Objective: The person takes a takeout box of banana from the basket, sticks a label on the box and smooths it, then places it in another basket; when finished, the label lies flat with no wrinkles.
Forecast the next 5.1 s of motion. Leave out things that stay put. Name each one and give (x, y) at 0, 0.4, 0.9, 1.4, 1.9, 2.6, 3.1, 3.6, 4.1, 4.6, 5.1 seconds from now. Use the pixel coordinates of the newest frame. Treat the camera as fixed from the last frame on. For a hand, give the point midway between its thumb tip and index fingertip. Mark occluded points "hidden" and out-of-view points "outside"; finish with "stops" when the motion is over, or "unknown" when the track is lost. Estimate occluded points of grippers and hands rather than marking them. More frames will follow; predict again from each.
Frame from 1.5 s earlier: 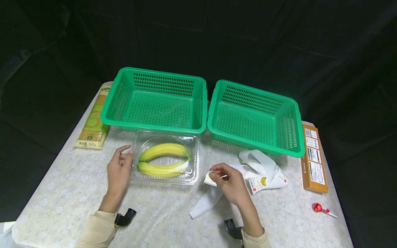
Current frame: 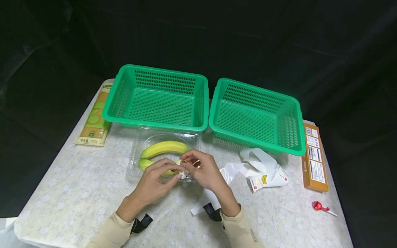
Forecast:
white banana label sticker: (182, 168) (180, 167) (174, 157) (170, 153) (170, 148) stops
left hand: (190, 170) (187, 168) (177, 157) (172, 151) (172, 150) (178, 155) (177, 155) (179, 156) (179, 156) (179, 156) (176, 147)
right hand: (190, 160) (188, 158) (184, 148) (180, 144) (180, 142) (179, 143) (179, 141) (178, 140) (178, 138) (179, 137) (178, 141)

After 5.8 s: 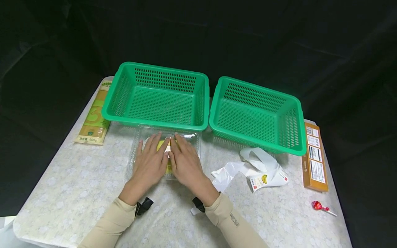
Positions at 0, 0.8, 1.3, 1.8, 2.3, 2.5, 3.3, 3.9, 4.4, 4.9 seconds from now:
clear plastic takeout box of bananas: (164, 153) (164, 153) (164, 153) (164, 153) (166, 154) (167, 156) (170, 157) (171, 157) stops
white banana label sticker: (169, 147) (172, 146) (172, 146) (168, 148) (168, 148) (168, 150) (173, 152) (174, 151) stops
left hand: (177, 144) (177, 144) (176, 144) (153, 139) (152, 140) stops
right hand: (179, 144) (177, 160) (176, 160) (202, 147) (203, 148) (204, 149) (208, 152) (210, 152) (214, 152) (212, 149)

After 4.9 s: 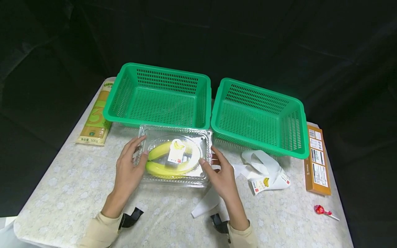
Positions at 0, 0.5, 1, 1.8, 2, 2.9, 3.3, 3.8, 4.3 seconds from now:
clear plastic takeout box of bananas: (174, 156) (174, 150) (175, 149) (176, 136) (176, 135) (189, 120) (189, 120) (193, 115) (195, 114)
white banana label sticker: (177, 152) (178, 144) (178, 143) (178, 130) (179, 130) (193, 112) (194, 113) (198, 109) (200, 107)
left hand: (156, 143) (153, 135) (153, 134) (156, 126) (157, 126) (165, 113) (169, 124) (177, 124) (178, 120)
right hand: (214, 151) (217, 145) (218, 143) (217, 137) (216, 135) (229, 121) (231, 119) (234, 117) (236, 117)

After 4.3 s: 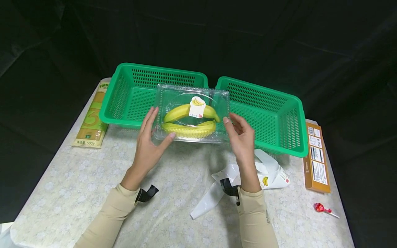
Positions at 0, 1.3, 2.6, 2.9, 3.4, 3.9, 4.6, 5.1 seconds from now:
clear plastic takeout box of bananas: (192, 114) (209, 113) (221, 115) (222, 114) (234, 115) (242, 111) (250, 116) (251, 118)
white banana label sticker: (197, 107) (215, 107) (226, 109) (228, 108) (239, 109) (248, 104) (255, 109) (255, 110)
left hand: (175, 121) (192, 117) (203, 117) (205, 116) (216, 116) (224, 110) (238, 113) (239, 116)
right hand: (234, 116) (249, 119) (261, 121) (262, 121) (272, 123) (281, 119) (285, 120) (285, 121)

